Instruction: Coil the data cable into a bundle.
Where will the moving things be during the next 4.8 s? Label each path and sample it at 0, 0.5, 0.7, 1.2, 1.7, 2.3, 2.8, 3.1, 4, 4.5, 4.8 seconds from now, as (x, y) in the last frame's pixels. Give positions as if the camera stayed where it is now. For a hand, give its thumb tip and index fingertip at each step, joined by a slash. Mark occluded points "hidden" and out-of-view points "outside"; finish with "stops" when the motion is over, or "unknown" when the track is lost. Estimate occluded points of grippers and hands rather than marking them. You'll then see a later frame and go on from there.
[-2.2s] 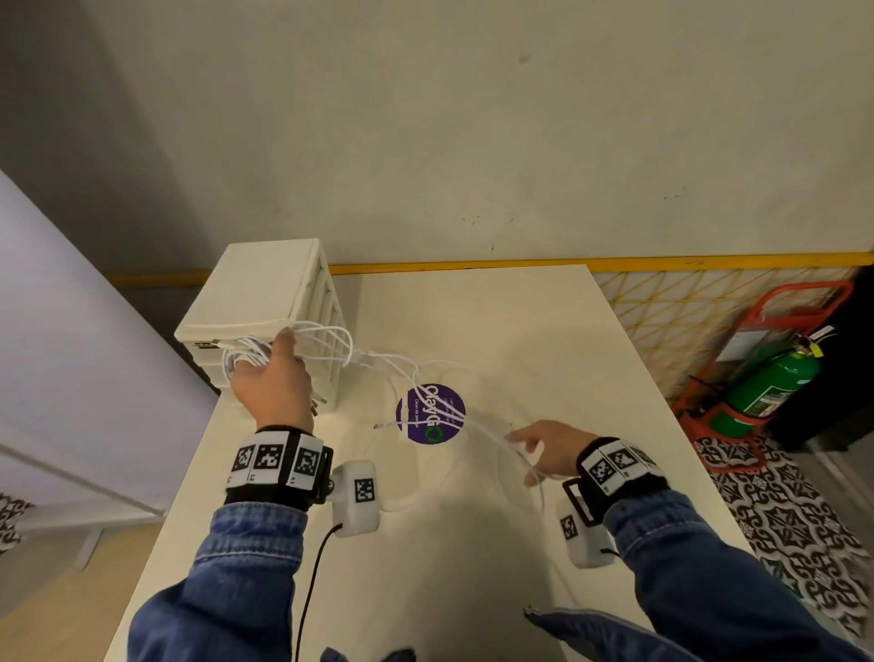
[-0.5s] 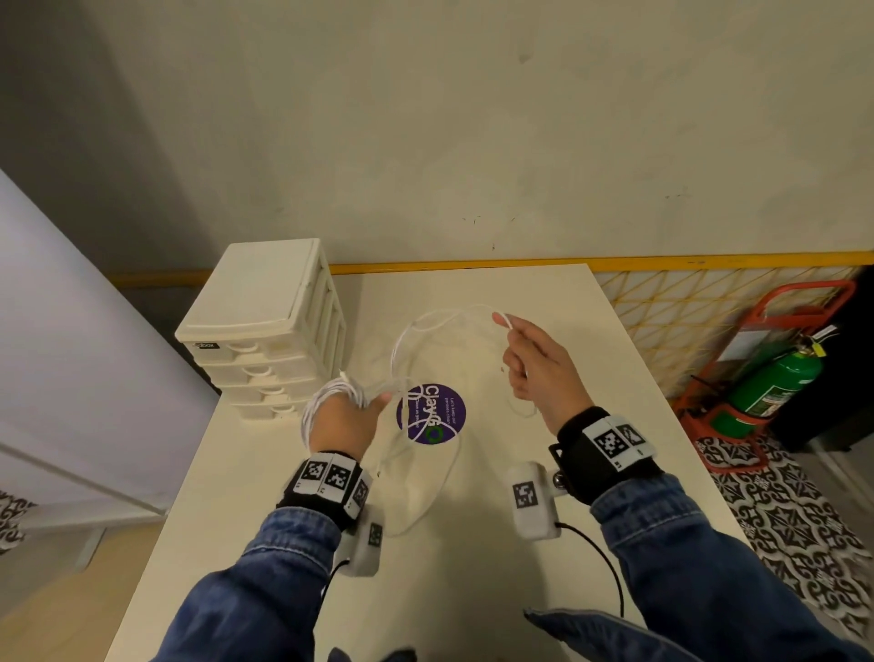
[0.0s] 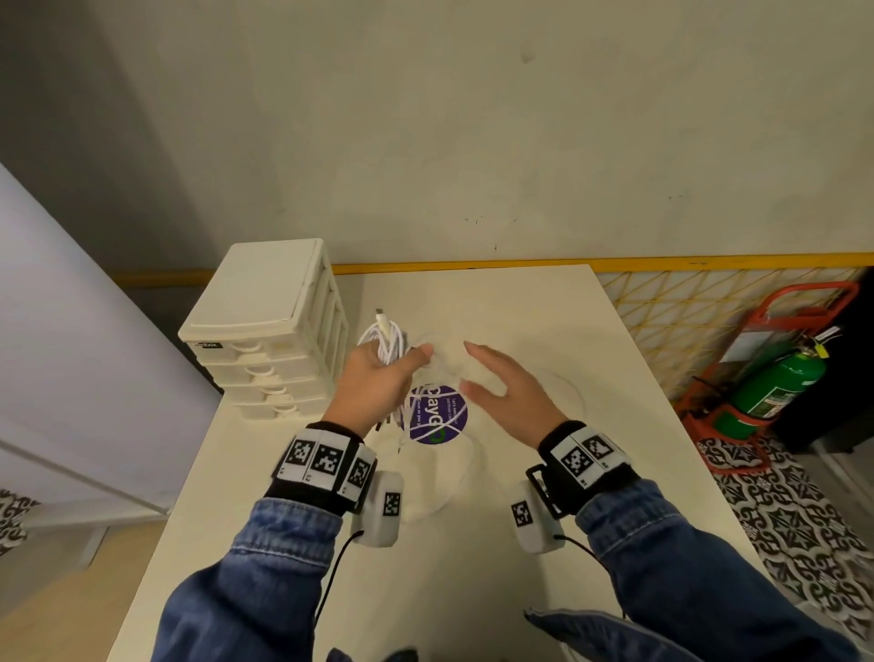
white data cable bundle: (388, 358) (339, 327) (342, 330) (373, 345) (413, 378) (434, 386) (427, 385) (442, 388) (438, 397) (420, 387) (395, 378)
left hand: (426, 346)/(415, 371) (306, 308)/(304, 324) (301, 310)/(295, 327) (384, 312)/(385, 329) (442, 381)/(422, 396) (468, 402)/(434, 413) (443, 382)/(424, 407) (463, 400)/(440, 418) (450, 398)/(428, 416) (416, 388)/(398, 397) (378, 378)/(362, 385)
right hand: (467, 383)/(468, 341) (562, 401)/(556, 409) (583, 404)/(581, 409) (471, 393)/(464, 401) (454, 401)/(445, 391) (455, 402)/(461, 417) (466, 385)/(463, 381) (462, 399)/(468, 405) (476, 411)/(498, 411) (523, 405)/(523, 403) (573, 415)/(575, 428)

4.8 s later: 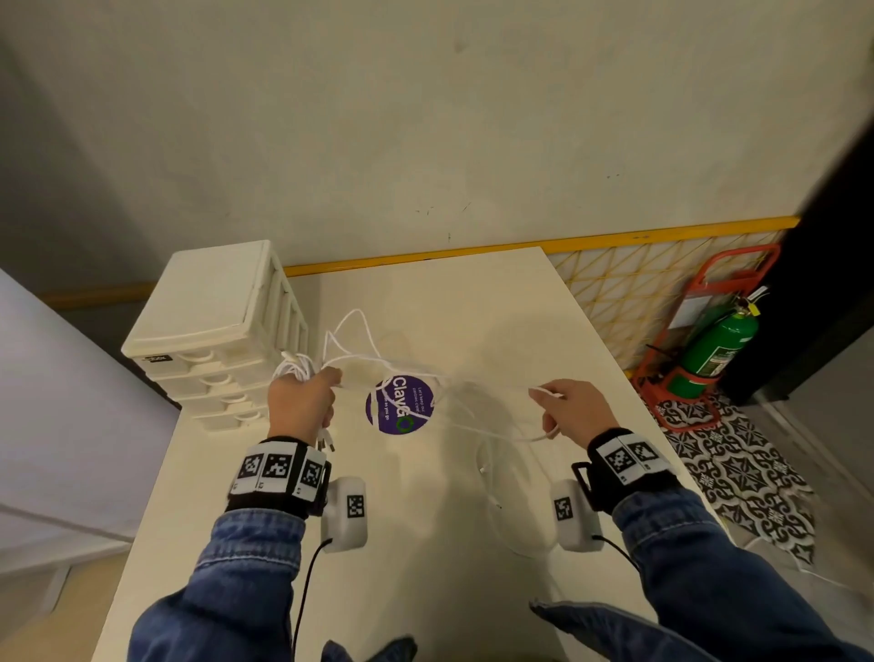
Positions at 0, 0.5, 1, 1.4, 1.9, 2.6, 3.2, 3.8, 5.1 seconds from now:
white data cable bundle: (355, 371) (367, 374) (369, 373) (366, 372) (394, 376) (408, 375) (419, 381) (418, 381) (403, 379)
left hand: (337, 373)/(321, 381) (375, 364)/(365, 384) (372, 352)/(367, 379) (372, 356)/(364, 375) (406, 366)/(389, 390) (421, 362)/(410, 400) (439, 396)/(418, 427) (431, 391)/(408, 432) (417, 374)/(397, 409)
right hand: (530, 389)/(533, 401) (474, 404)/(485, 368) (464, 422)/(460, 413) (459, 380)/(445, 374) (450, 377)/(448, 370) (447, 383)/(428, 373) (504, 351)/(490, 338) (455, 394)/(445, 392) (434, 396)/(417, 398)

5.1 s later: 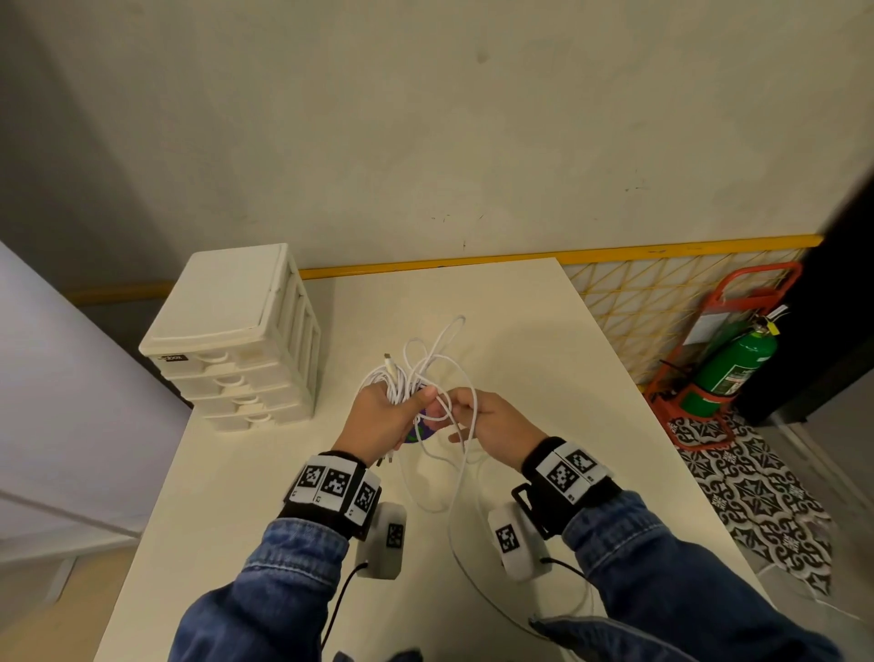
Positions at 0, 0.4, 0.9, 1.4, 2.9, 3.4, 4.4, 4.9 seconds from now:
white data cable bundle: (417, 389) (422, 387) (369, 372) (363, 359) (338, 356) (382, 377) (329, 341) (313, 354)
left hand: (431, 384)/(410, 420) (434, 395)/(415, 422) (391, 371)/(371, 402) (379, 361)/(362, 388) (364, 345)/(345, 382) (397, 365)/(397, 380) (334, 320)/(325, 336) (305, 344)/(301, 366)
right hand: (447, 407)/(430, 409) (458, 388)/(442, 399) (525, 371)/(523, 361) (551, 406)/(580, 380) (488, 421)/(498, 401) (459, 364)/(450, 352) (485, 399)/(483, 394) (536, 340)/(512, 346)

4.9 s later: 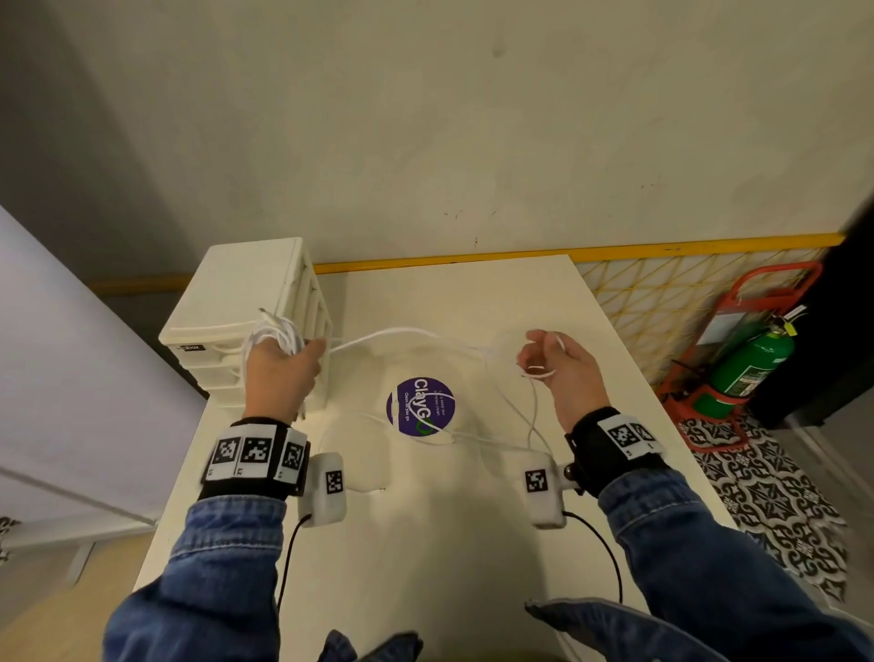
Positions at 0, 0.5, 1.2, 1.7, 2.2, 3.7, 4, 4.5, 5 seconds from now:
white data cable bundle: (328, 345) (386, 372) (419, 385) (407, 372) (411, 372) (416, 363) (428, 377) (417, 391) (412, 401)
left hand: (320, 335)/(316, 357) (409, 382)/(391, 396) (457, 401)/(435, 424) (427, 370)/(416, 390) (438, 373)/(441, 381) (450, 356)/(445, 370) (465, 388)/(455, 409) (438, 406)/(417, 422) (440, 425)/(423, 425)
right hand: (548, 335)/(525, 341) (499, 339)/(481, 346) (452, 359)/(435, 365) (507, 356)/(494, 350) (438, 385)/(436, 398) (451, 388)/(443, 404) (470, 356)/(461, 366) (502, 339)/(497, 358) (521, 310)/(511, 316)

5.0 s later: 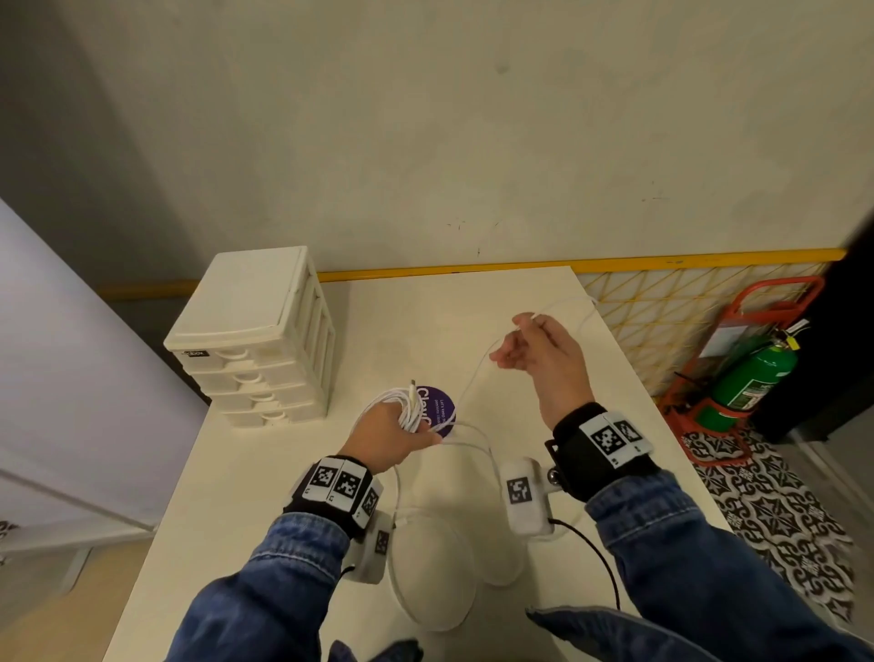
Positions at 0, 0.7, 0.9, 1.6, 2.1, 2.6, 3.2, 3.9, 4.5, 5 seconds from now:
white data cable bundle: (412, 410) (396, 395) (405, 382) (459, 402) (447, 337) (371, 321) (459, 381) (340, 341) (422, 370) (305, 325)
left hand: (440, 435)/(424, 434) (424, 402)/(394, 409) (435, 383)/(409, 400) (486, 419)/(456, 440) (394, 282)/(452, 306) (412, 307)/(413, 317) (479, 357)/(464, 400) (389, 328)/(385, 356) (424, 330)/(432, 367) (323, 289)/(330, 289)
right hand: (522, 321)/(512, 326) (465, 399)/(472, 384) (446, 425)/(443, 403) (485, 371)/(484, 376) (467, 418)/(482, 412) (428, 419)/(414, 409) (485, 339)/(476, 337) (429, 405)/(415, 401) (465, 375)/(459, 375) (408, 443)/(401, 437)

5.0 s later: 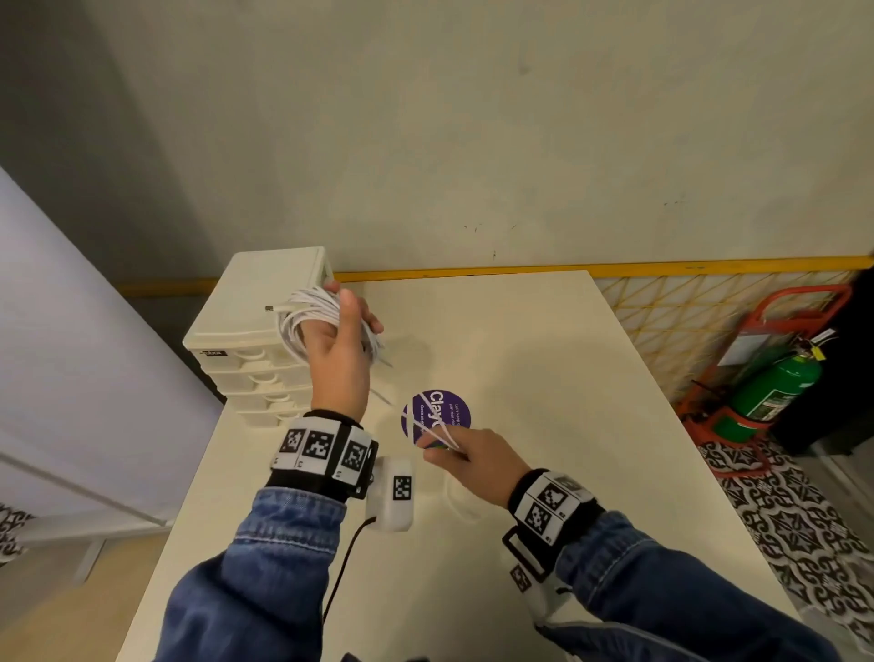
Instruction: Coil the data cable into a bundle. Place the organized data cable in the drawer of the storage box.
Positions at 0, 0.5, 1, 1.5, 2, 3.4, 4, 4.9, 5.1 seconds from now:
white data cable bundle: (325, 328) (427, 404) (450, 395) (346, 346) (421, 415) (486, 417) (486, 414) (195, 413) (166, 377)
left hand: (345, 291)/(351, 292) (447, 373)/(444, 425) (460, 365)/(443, 410) (362, 306)/(387, 315) (443, 381)/(427, 441) (502, 375)/(492, 388) (484, 362)/(490, 365) (196, 354)/(194, 367) (158, 317)/(167, 331)
right hand: (426, 449)/(418, 443) (455, 379)/(443, 369) (479, 392)/(460, 373) (440, 483)/(433, 488) (441, 410)/(442, 399) (480, 363)/(483, 358) (494, 371)/(487, 348) (265, 371)/(252, 381) (273, 402)/(273, 407)

